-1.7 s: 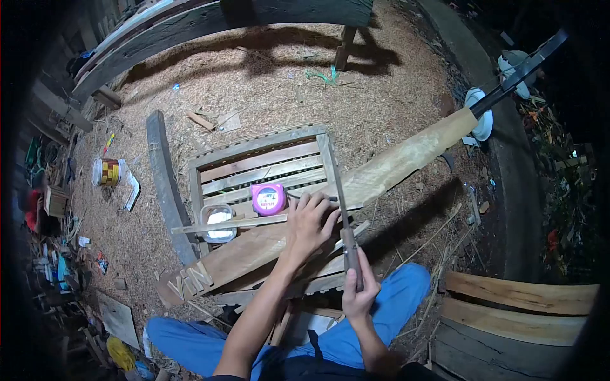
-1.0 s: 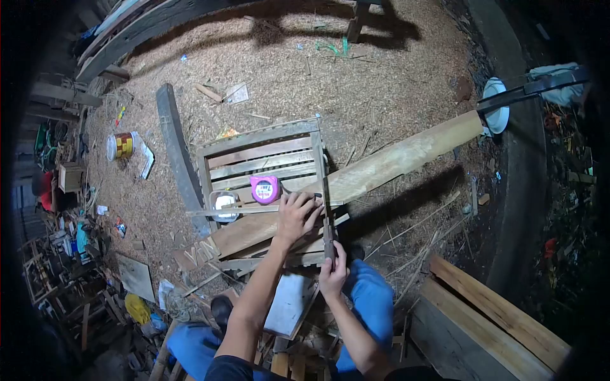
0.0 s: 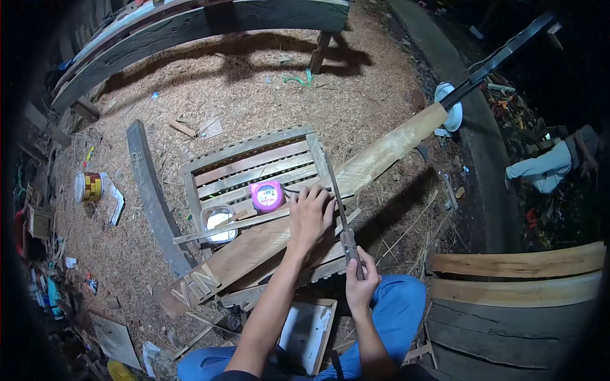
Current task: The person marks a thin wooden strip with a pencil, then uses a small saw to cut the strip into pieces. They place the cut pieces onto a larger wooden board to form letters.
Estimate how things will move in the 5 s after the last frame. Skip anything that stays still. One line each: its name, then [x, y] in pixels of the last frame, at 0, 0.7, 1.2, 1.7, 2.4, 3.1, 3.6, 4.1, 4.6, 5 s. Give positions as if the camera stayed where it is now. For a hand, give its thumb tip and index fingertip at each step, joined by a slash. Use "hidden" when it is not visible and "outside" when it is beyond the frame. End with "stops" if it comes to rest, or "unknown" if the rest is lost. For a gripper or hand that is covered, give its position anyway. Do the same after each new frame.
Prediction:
small hand saw with wooden handle: [344, 221] [342, 221] [332, 231] [326, 234] [319, 235] [319, 237] [322, 238] [322, 244] [337, 232] [333, 235]
long thin wooden strip: [264, 218] [254, 218] [239, 229] [243, 227] [245, 226] [243, 231] stops
left hand: [333, 199]/[329, 195] [325, 216]/[326, 208] [309, 229]/[309, 221] [312, 227]/[309, 222] [311, 226]/[308, 219] [312, 223]/[308, 216] [312, 223]/[308, 216] [312, 224]/[307, 215] [313, 220]/[309, 202] [311, 221]/[309, 204]
right hand: [352, 258]/[358, 246] [346, 262]/[351, 251] [330, 271]/[338, 260] [322, 274]/[327, 264] [317, 273]/[324, 262] [320, 273]/[327, 261] [327, 274]/[333, 262] [327, 280]/[334, 267] [339, 279]/[346, 265] [337, 281]/[344, 267]

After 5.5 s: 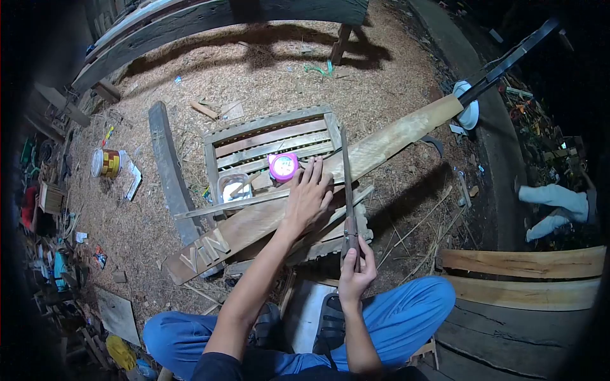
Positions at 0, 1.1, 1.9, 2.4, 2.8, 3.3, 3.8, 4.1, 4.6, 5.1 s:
small hand saw with wooden handle: [350, 202] [333, 206] [330, 213] [332, 205] [331, 217] [332, 211] stops
left hand: [328, 189]/[327, 172] [322, 193]/[322, 186] [318, 200]/[320, 187] stops
right hand: [350, 247]/[357, 236] [333, 248]/[340, 236] stops

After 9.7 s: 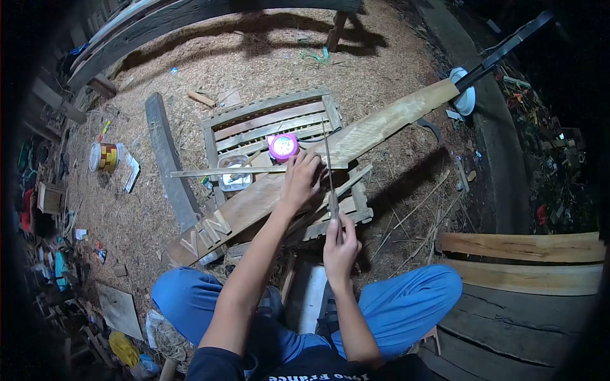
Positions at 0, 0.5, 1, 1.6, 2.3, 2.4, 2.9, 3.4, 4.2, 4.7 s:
small hand saw with wooden handle: [332, 186] [333, 196] [331, 180] [331, 174] [335, 193] [341, 185] [330, 162] [328, 160] [347, 186] [328, 162]
right hand: [333, 220]/[337, 211] [334, 232]/[339, 224] [334, 216]/[337, 208] [334, 208]/[339, 200] [341, 230]/[346, 220] [343, 225]/[349, 215] [336, 196]/[340, 186] [334, 192]/[338, 184] [350, 225]/[354, 216] [336, 193]/[339, 185]

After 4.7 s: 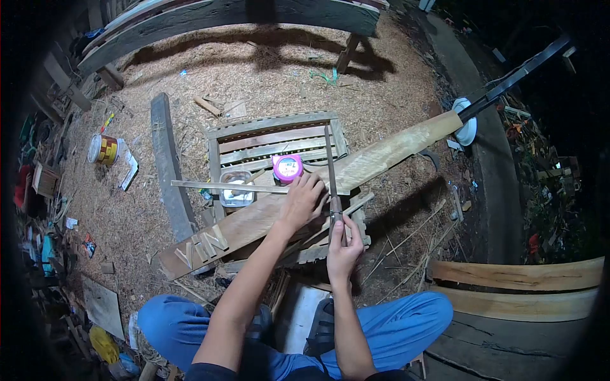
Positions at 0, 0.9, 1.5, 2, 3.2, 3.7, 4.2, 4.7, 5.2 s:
small hand saw with wooden handle: [333, 189] [347, 240] [334, 192] [340, 235] [331, 191] [334, 192] [339, 237] [336, 193] [334, 191]
right hand: [338, 220]/[341, 212] [351, 277]/[354, 267] [340, 224]/[342, 214] [348, 271]/[351, 261] [334, 225]/[337, 217] [336, 224]/[341, 216] [345, 273]/[347, 264] [340, 225]/[342, 217] [338, 223]/[340, 216]

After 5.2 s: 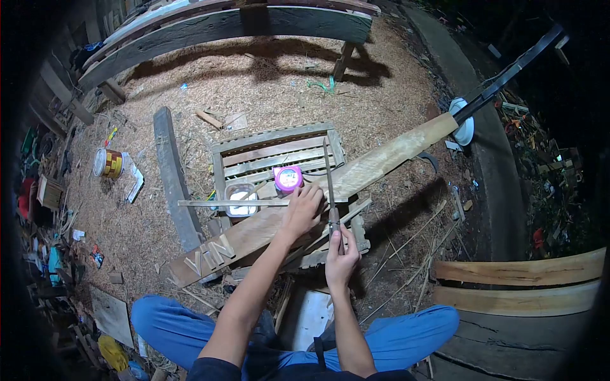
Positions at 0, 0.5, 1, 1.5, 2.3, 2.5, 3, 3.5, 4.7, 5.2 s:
small hand saw with wooden handle: [332, 199] [336, 237] [333, 199] [332, 199] [340, 225] [337, 211] [332, 203] [338, 238] [332, 201] [349, 250]
right hand: [336, 229]/[339, 222] [342, 270]/[345, 260] [339, 228]/[341, 221] [336, 227]/[338, 220] [343, 262]/[348, 253] [343, 241]/[345, 233] [335, 234]/[341, 225] [343, 272]/[346, 264] [334, 234]/[338, 226] [351, 285]/[356, 275]

